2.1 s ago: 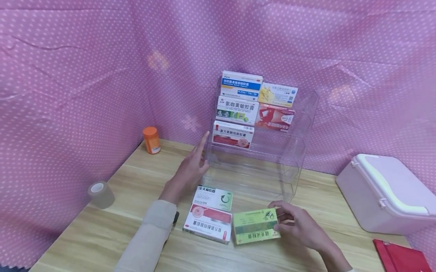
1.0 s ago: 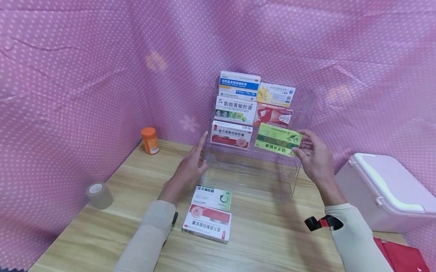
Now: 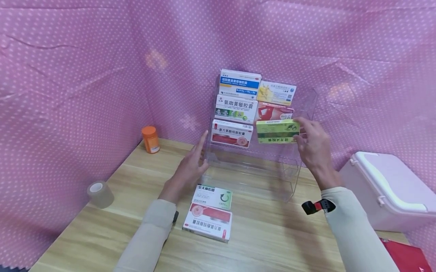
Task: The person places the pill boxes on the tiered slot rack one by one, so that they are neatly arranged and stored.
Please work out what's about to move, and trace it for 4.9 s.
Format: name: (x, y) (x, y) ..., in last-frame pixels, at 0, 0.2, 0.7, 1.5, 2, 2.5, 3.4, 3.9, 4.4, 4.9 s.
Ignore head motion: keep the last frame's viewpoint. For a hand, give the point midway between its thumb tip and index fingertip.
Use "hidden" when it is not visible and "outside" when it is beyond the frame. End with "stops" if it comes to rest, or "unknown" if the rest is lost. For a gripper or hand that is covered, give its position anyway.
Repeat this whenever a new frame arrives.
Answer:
green pill box: (278, 131) (274, 136) (271, 138) stops
red and white pill box: (207, 223) (207, 223) (207, 223) (207, 223) (207, 223) (207, 223) (205, 224) (206, 224) (218, 226) (220, 227)
right hand: (291, 129) (288, 132) (287, 136) (284, 138) (272, 170) (244, 206) (225, 223) (219, 220) (230, 220) (234, 224)

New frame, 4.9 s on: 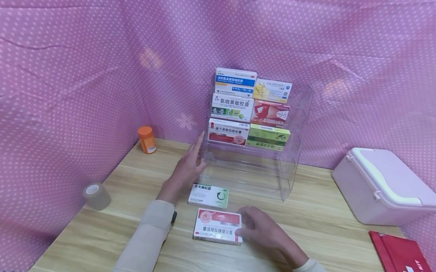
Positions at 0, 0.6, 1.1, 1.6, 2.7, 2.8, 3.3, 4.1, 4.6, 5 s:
red and white pill box: (218, 226) (221, 226) (224, 219) (226, 218) (233, 199) (234, 194) (242, 168) (246, 151) (234, 153) (224, 153)
right hand: (232, 223) (235, 220) (238, 213) (239, 212) (248, 196) (250, 192) (257, 167) (261, 150) (247, 151) (239, 152)

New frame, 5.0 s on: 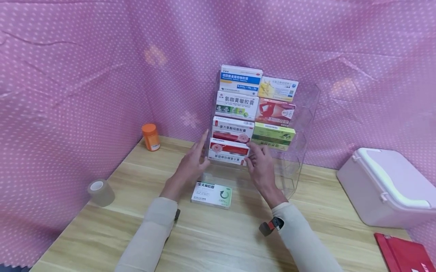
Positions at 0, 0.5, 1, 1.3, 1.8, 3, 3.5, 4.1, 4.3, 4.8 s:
white and green pill box: (211, 195) (211, 195) (211, 195) (209, 194) (207, 196) (236, 207) (237, 209) (242, 205) (247, 197) (277, 161)
right hand: (243, 151) (246, 153) (232, 194) (228, 197) (221, 197) (248, 205) (249, 206) (255, 198) (260, 191) (292, 162)

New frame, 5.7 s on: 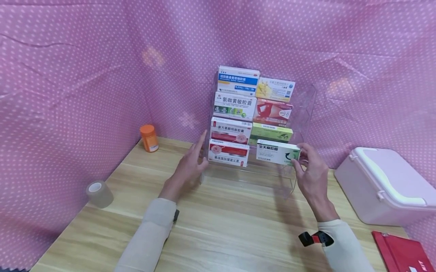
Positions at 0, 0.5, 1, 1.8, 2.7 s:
white and green pill box: (278, 153) (277, 153) (269, 153) (264, 159) (264, 159)
right hand: (292, 153) (291, 153) (283, 151) (278, 157) (277, 158)

